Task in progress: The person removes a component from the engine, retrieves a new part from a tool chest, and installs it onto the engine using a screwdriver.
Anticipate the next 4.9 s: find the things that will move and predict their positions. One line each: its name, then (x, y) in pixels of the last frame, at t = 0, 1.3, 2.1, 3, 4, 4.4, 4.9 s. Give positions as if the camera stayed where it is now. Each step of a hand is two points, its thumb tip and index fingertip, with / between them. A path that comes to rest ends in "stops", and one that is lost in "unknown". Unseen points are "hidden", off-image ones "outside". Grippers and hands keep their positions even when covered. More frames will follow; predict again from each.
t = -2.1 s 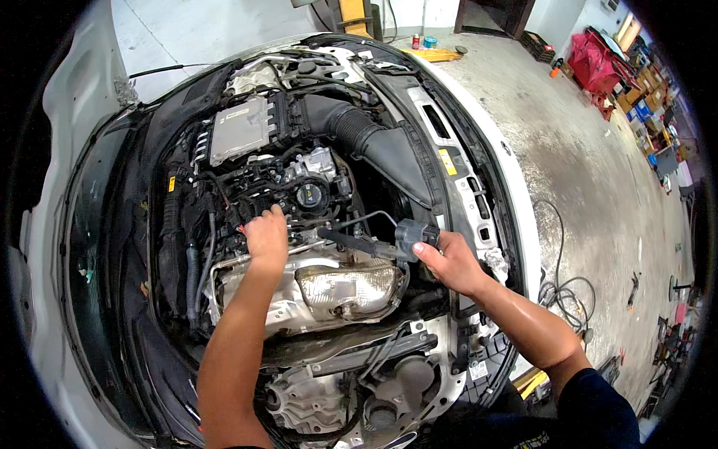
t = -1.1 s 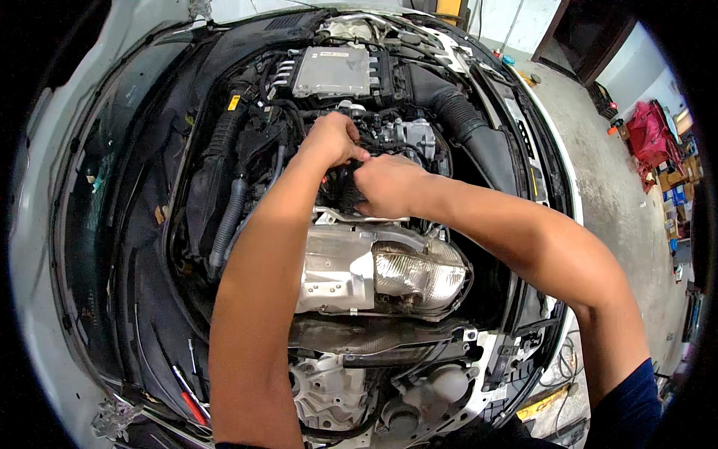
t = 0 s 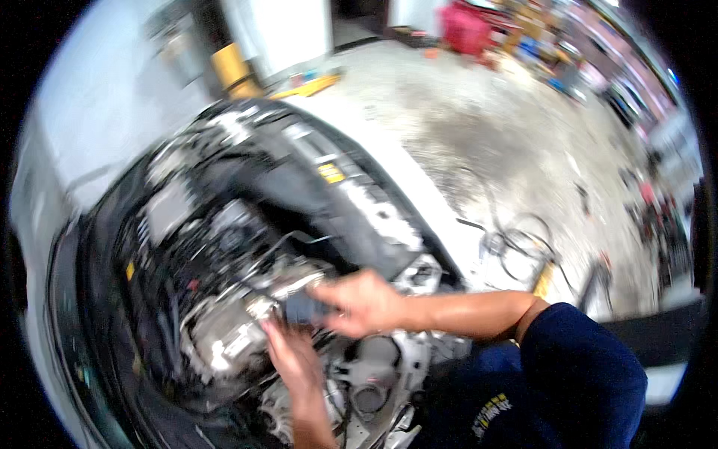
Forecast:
black ignition coil: (298, 308) (574, 129) (499, 41) (480, 7) outside stops
left hand: (260, 323)/(277, 302) (560, 137)/(568, 136) (495, 38)/(500, 41) (477, 5)/(480, 6) outside stops
right hand: (324, 323)/(308, 287) (588, 118)/(587, 114) (547, 144)/(548, 150) (507, 18)/(506, 21) (505, 3)/(500, 4) outside (495, 5)/outside

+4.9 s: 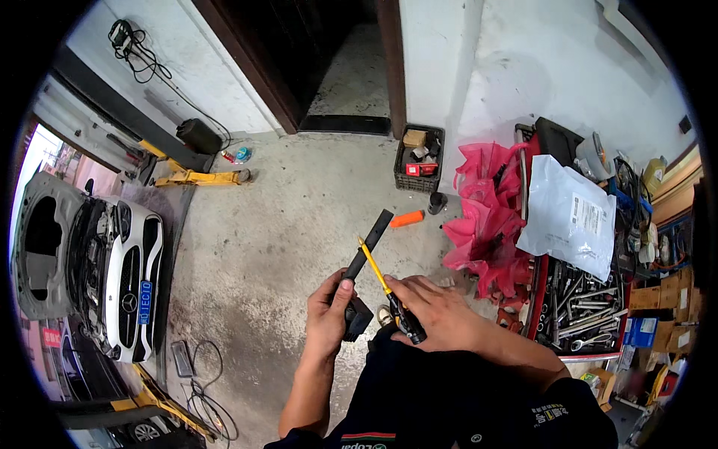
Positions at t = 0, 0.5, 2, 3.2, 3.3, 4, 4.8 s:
black ignition coil: (355, 292) (346, 288) (324, 320) (377, 303) (370, 307) (210, 405) (140, 375)
yellow and black tool with long yellow tip: (405, 320) (448, 315) (501, 297) (630, 247) (630, 247) hidden hidden
left hand: (349, 279)/(353, 272) (347, 278)/(345, 269) (322, 300)/(333, 297) (378, 288)/(386, 293) (371, 292)/(380, 296) (208, 403)/(209, 397) (139, 377)/(135, 374)
right hand: (406, 333)/(393, 282) (422, 333)/(422, 291) (453, 322)/(476, 275) (503, 258)/(504, 229) (474, 270)/(470, 242) (213, 371)/(208, 368) (141, 359)/(141, 358)

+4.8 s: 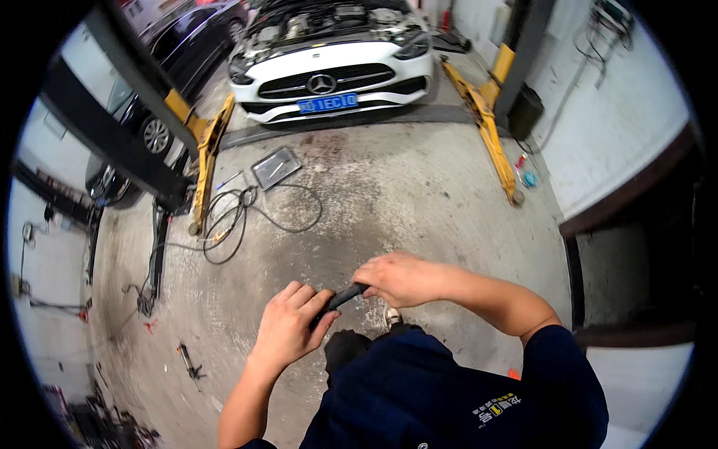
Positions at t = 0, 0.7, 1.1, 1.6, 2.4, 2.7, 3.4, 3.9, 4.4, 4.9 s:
black ignition coil: (330, 305) (205, 170) (204, 135) (198, 88) (189, 73) (195, 64) (218, 39) (230, 31) stops
crumpled white tissue: hidden hidden hidden hidden (224, 41) (227, 43) (232, 46) (235, 49) (220, 52) (219, 68)
left hand: (330, 313)/(325, 295) (210, 166)/(219, 170) (207, 135)/(212, 140) (201, 87)/(203, 89) (190, 70)/(192, 71) (197, 61)/(200, 61) (221, 36)/(223, 38) (234, 28)/(234, 31) (235, 29)/(233, 32) (232, 32)/(229, 36)
right hand: (369, 292)/(364, 281) (234, 105)/(223, 122) (225, 87)/(222, 97) (217, 57)/(215, 63) (228, 40)/(220, 44) (266, 53)/(274, 52) (281, 56)/(285, 55) (239, 44)/(244, 47) (219, 53)/(222, 53) (219, 68)/(222, 69)

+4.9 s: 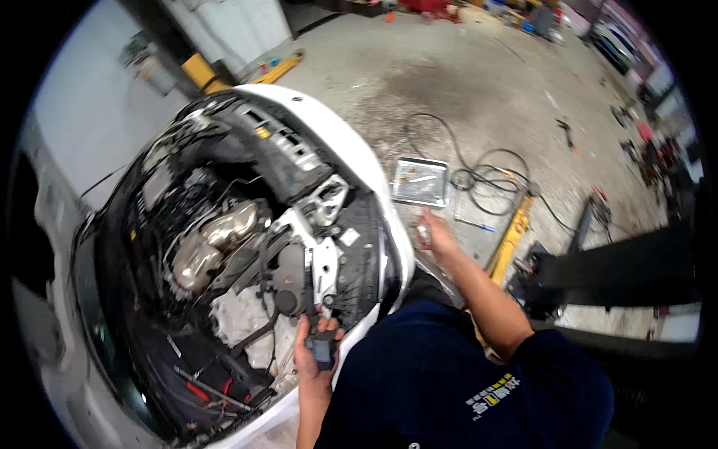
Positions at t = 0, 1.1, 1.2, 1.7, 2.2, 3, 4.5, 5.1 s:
black ignition coil: (320, 335) (258, 265) (242, 247) (186, 198) (177, 214) (178, 224) (177, 224) (200, 194)
left hand: (298, 316)/(317, 309) (242, 278)/(257, 263) (242, 270)/(254, 261) (246, 250)/(253, 260) (260, 262)/(264, 266) (264, 265)/(265, 270) (262, 267)/(263, 270) (222, 250)/(222, 247)
right hand: (426, 213)/(419, 224) (260, 291)/(254, 249) (244, 258)/(249, 228) (178, 192)/(187, 193) (167, 218)/(180, 207) (178, 227)/(179, 224) (179, 233)/(176, 223) (195, 180)/(198, 183)

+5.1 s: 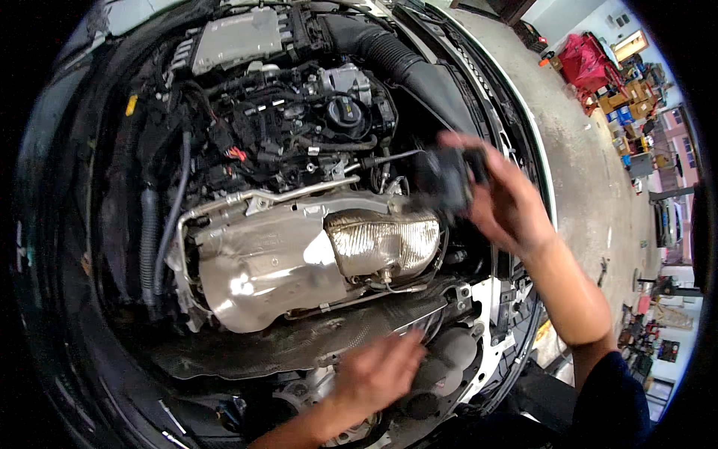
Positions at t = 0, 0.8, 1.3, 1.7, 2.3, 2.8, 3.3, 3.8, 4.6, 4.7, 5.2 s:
black ignition coil: (447, 180) (525, 296) (517, 300) (522, 296) (520, 293) (512, 299) (510, 297) (507, 295) (491, 308) (490, 311) (498, 319)
left hand: (412, 344)/(408, 330) (278, 172)/(274, 174) (283, 177)/(279, 178) (283, 171)/(279, 173) (281, 184)/(276, 177) (296, 180)/(291, 175) (289, 182)/(284, 175) (289, 180)/(288, 175) (293, 181)/(293, 172) (293, 181)/(292, 172) (322, 212)/(320, 237)
right hand: (490, 152)/(445, 139) (554, 284)/(527, 277) (545, 285)/(519, 278) (548, 283)/(523, 275) (544, 283)/(517, 276) (540, 285)/(514, 278) (537, 285)/(511, 277) (533, 283)/(508, 276) (518, 300)/(494, 289) (517, 303)/(492, 292) (520, 320)/(492, 302)

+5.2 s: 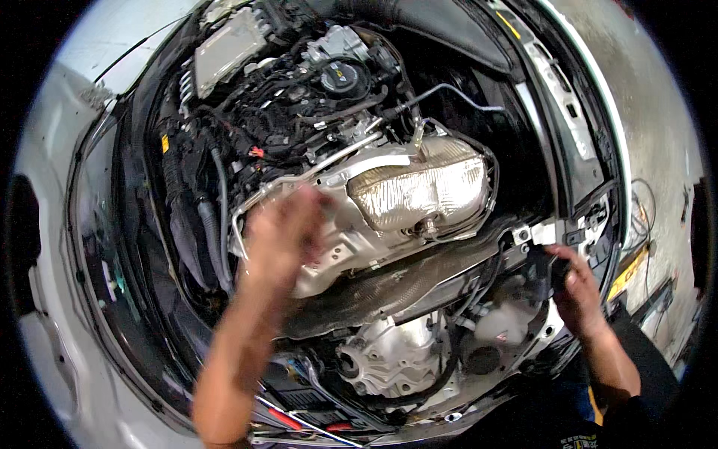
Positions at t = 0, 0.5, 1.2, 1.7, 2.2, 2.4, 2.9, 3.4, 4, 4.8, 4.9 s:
black ignition coil: (550, 273) (350, 338) (232, 337) (245, 339) (224, 332) (227, 333) (258, 330) (306, 293) (311, 272) (301, 141) (302, 144)
left hand: (322, 188)/(339, 206) (317, 346)/(380, 278) (215, 350)/(239, 309) (242, 321)/(254, 320) (229, 306)/(235, 305) (232, 315)/(240, 321) (250, 305)/(268, 305) (319, 321)/(306, 275) (326, 317)/(296, 275) (293, 290)/(288, 268) (293, 290)/(288, 268)
right hand: (570, 278)/(546, 249) (368, 395)/(328, 338) (335, 144)/(317, 166) (338, 145)/(320, 156) (336, 150)/(323, 157) (327, 150)/(320, 156) (329, 194)/(291, 182) (327, 329)/(297, 265) (323, 267)/(327, 239) (321, 141)/(297, 124) (321, 142)/(298, 126)

